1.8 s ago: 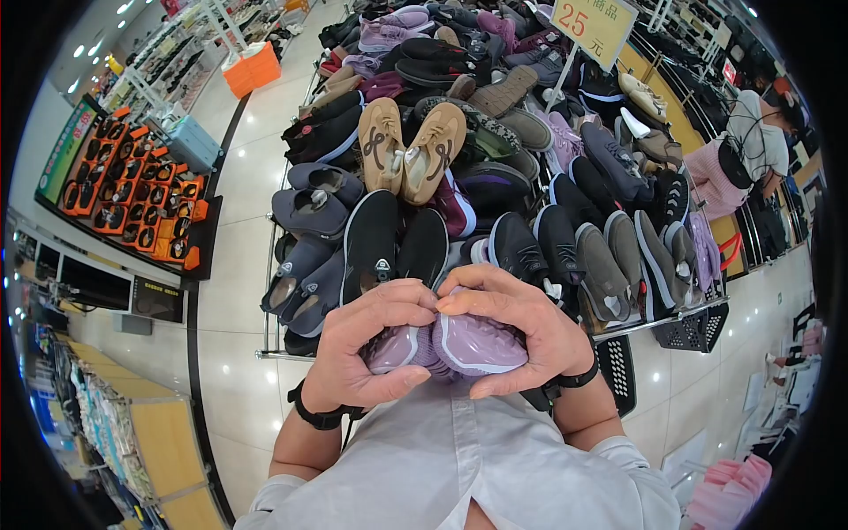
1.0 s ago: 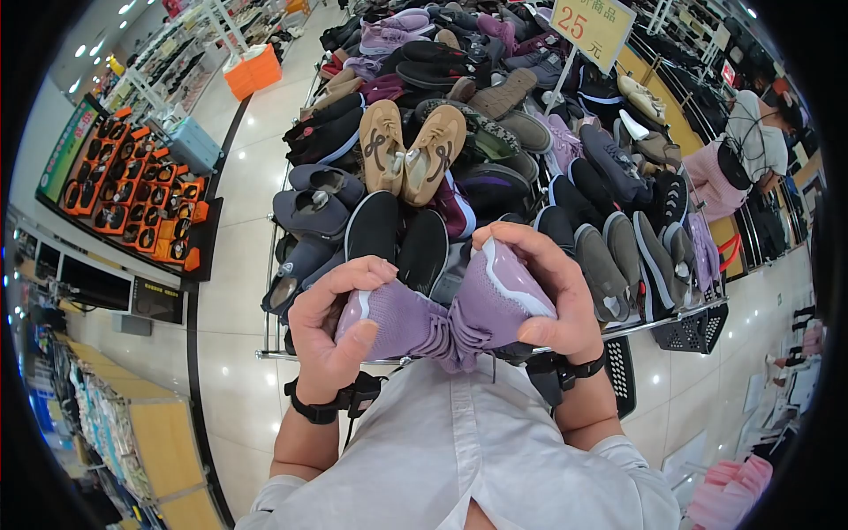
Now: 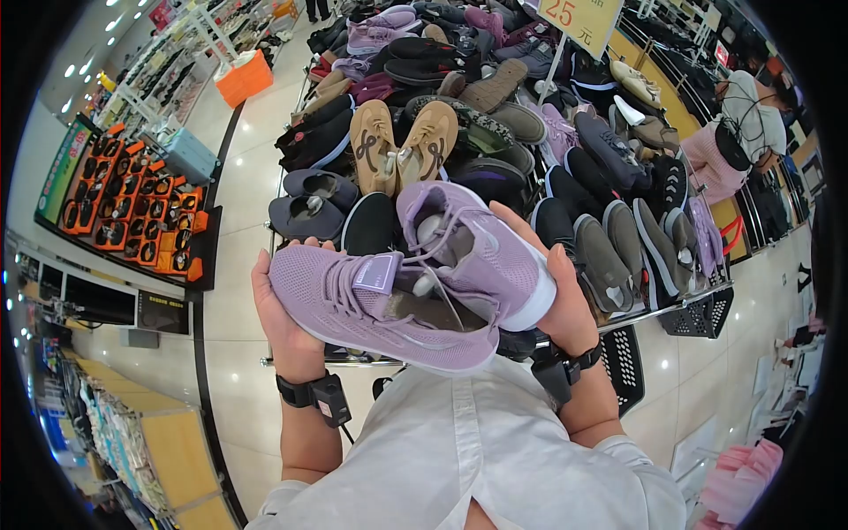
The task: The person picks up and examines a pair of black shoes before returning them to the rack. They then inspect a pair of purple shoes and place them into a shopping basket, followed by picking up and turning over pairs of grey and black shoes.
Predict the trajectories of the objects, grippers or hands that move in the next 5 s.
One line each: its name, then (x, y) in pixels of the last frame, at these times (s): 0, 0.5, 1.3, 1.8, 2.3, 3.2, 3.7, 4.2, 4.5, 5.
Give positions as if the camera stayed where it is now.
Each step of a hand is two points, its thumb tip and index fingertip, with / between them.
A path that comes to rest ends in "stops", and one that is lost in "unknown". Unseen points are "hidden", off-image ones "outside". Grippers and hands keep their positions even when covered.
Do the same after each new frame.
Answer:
pair of purple knit sneakers: (424, 278) (425, 280) (423, 288) (425, 268) (451, 267) (479, 297) (474, 285) (467, 289) (470, 283) (465, 281)
left hand: (261, 251)/(293, 244) (271, 254)/(303, 248) (296, 286)/(322, 258) (446, 364)/(352, 259) (499, 346)/(401, 286) (497, 344)/(406, 307) (478, 328)/(400, 287) (481, 327)/(374, 282) (479, 326)/(393, 266) (468, 318)/(413, 276)
right hand: (568, 234)/(493, 207) (508, 351)/(511, 204) (466, 303)/(498, 232) (491, 247)/(485, 230) (503, 260)/(502, 239) (510, 319)/(523, 249) (500, 310)/(516, 249) (493, 307)/(511, 248) (493, 307)/(512, 242) (488, 302)/(507, 241)

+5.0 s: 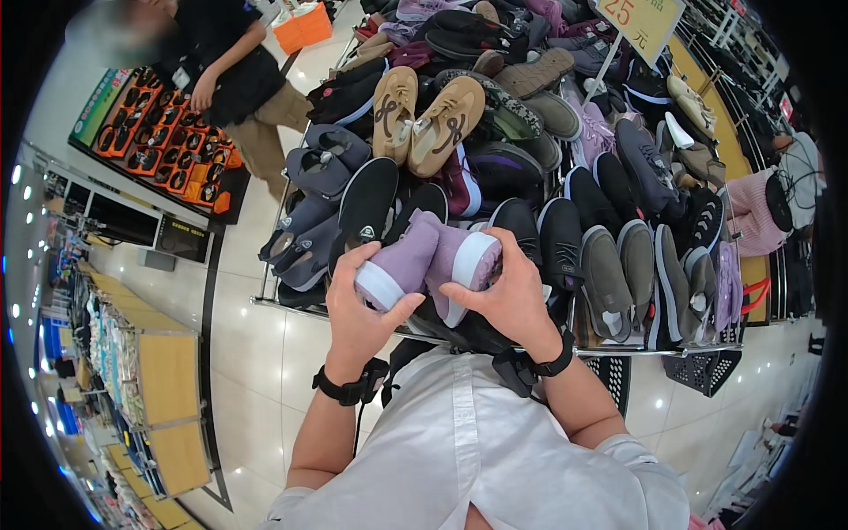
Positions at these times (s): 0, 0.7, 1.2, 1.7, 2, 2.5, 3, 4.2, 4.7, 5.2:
pair of purple knit sneakers: (428, 264) (432, 257) (433, 249) (425, 242) (431, 272) (446, 279) (457, 241) (454, 230) (431, 231) (438, 291)
left hand: (423, 302)/(375, 246) (432, 295)/(376, 238) (429, 288)/(388, 251) (414, 275)/(374, 241) (378, 253)/(375, 231) (368, 273)/(376, 227) (383, 311)/(379, 252) (356, 270)/(387, 240) (322, 266)/(334, 248) (370, 293)/(367, 265)
right hand: (448, 292)/(486, 232) (450, 285)/(488, 227) (448, 287)/(476, 235) (451, 278)/(479, 229) (480, 232)/(472, 225) (491, 235)/(473, 221) (527, 216)/(512, 198) (497, 252)/(529, 214) (471, 269)/(487, 229) (521, 223)/(501, 223)

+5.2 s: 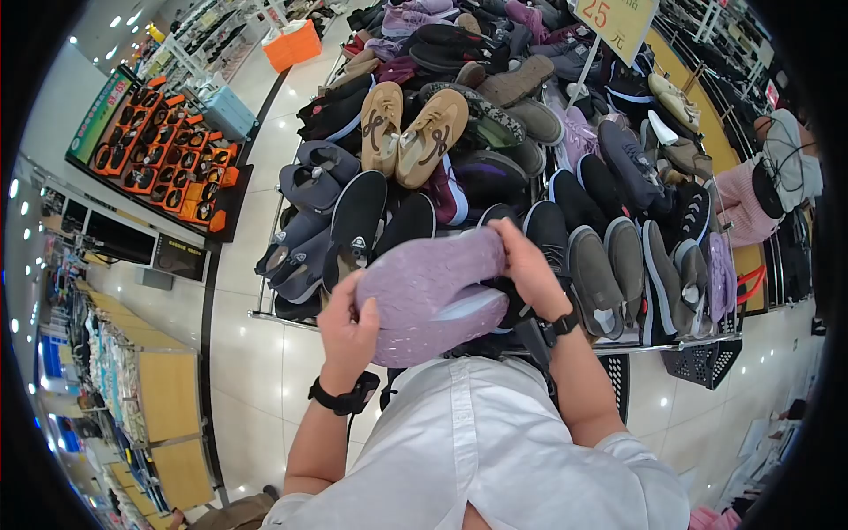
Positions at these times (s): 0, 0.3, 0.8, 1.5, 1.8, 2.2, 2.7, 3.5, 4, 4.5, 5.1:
pair of purple knit sneakers: (427, 294) (425, 297) (409, 285) (425, 266) (424, 264) (426, 268) (437, 242) (452, 275) (427, 271) (419, 274) (419, 277)
left hand: (360, 297)/(357, 271) (351, 297)/(348, 272) (311, 263)/(331, 273) (311, 273)/(332, 288) (303, 272)/(328, 287) (306, 271)/(337, 286) (437, 326)/(409, 265) (392, 305)/(393, 278) (343, 303)/(352, 279) (310, 284)/(341, 298) (310, 311)/(337, 315)
right hand: (504, 226)/(486, 228) (487, 236)/(472, 244) (463, 240)/(463, 251) (499, 252)/(493, 254) (507, 253)/(498, 253) (507, 251)/(498, 255) (554, 201)/(530, 206) (501, 226)/(499, 231) (497, 236)/(482, 243) (480, 271)/(475, 272) (491, 305)/(487, 299)

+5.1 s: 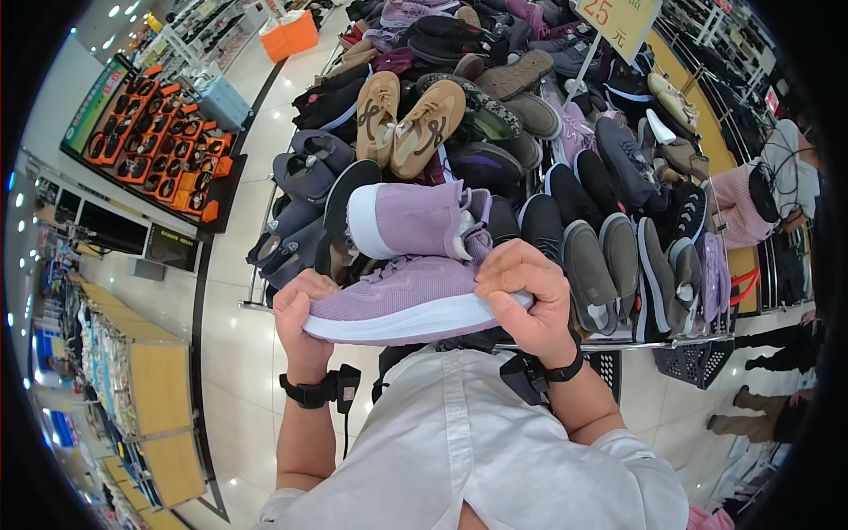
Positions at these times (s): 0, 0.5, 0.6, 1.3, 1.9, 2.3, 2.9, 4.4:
pair of purple knit sneakers: (413, 265) (414, 266) (414, 266) (432, 249) (428, 260) (417, 242) (427, 276) (418, 262)
left hand: (300, 300)/(329, 304) (295, 306)/(328, 306) (296, 302)/(331, 301) (346, 262)/(395, 267) (364, 257)/(397, 258) (358, 260)/(389, 245) (386, 290)/(405, 283) (382, 285)/(408, 281)
right hand: (487, 295)/(483, 289) (490, 303)/(486, 297) (489, 304)/(486, 298) (450, 331)/(459, 330) (446, 329)/(457, 329) (445, 323)/(446, 309) (448, 307)/(451, 287) (437, 339)/(423, 308)

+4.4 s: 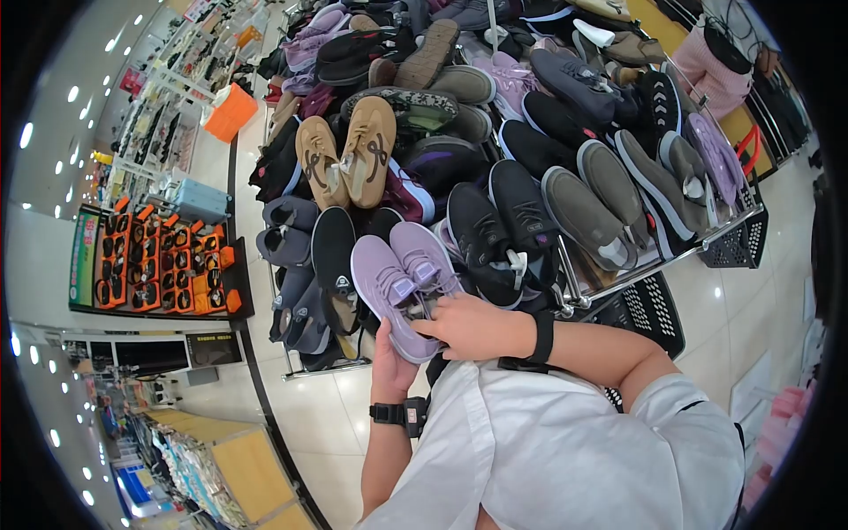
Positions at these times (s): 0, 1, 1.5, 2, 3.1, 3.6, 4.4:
pair of purple knit sneakers: (405, 285) (426, 340) (513, 403) (656, 410) (637, 328) (626, 327) (623, 325)
left hand: (384, 318)/(408, 304) (369, 356)/(402, 345) (442, 386)/(480, 388) (594, 380)/(599, 366) (602, 383)/(604, 374) stops
right hand: (450, 350)/(426, 327) (413, 418)/(431, 407) (475, 474)/(496, 468) (641, 445)/(641, 447) (631, 333)/(632, 338) (620, 334)/(620, 333) (588, 332)/(588, 327)

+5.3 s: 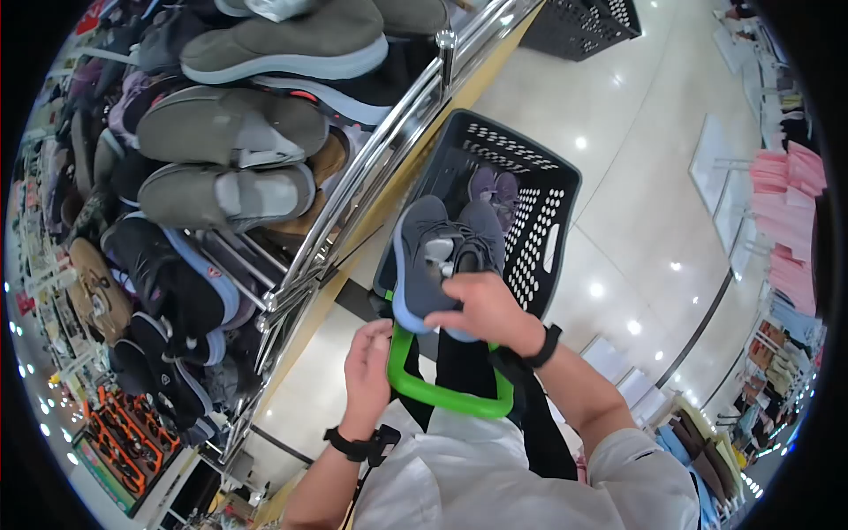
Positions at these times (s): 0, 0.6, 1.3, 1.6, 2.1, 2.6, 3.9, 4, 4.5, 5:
pair of grey sneakers with pale blue soles: (448, 258) (136, 454) (98, 469) (96, 462) (131, 386) (115, 364) (128, 400) (131, 398) (140, 393) (145, 388)
left hand: (379, 338)/(390, 325) (157, 470)/(171, 437) (157, 506)/(140, 479) (142, 496)/(136, 467) (140, 411)/(145, 387) (140, 404)/(141, 370) (92, 420)/(99, 403) (96, 417)/(106, 406) (110, 407)/(118, 398) (117, 395)/(126, 385)
right hand: (430, 324)/(451, 302) outside unknown

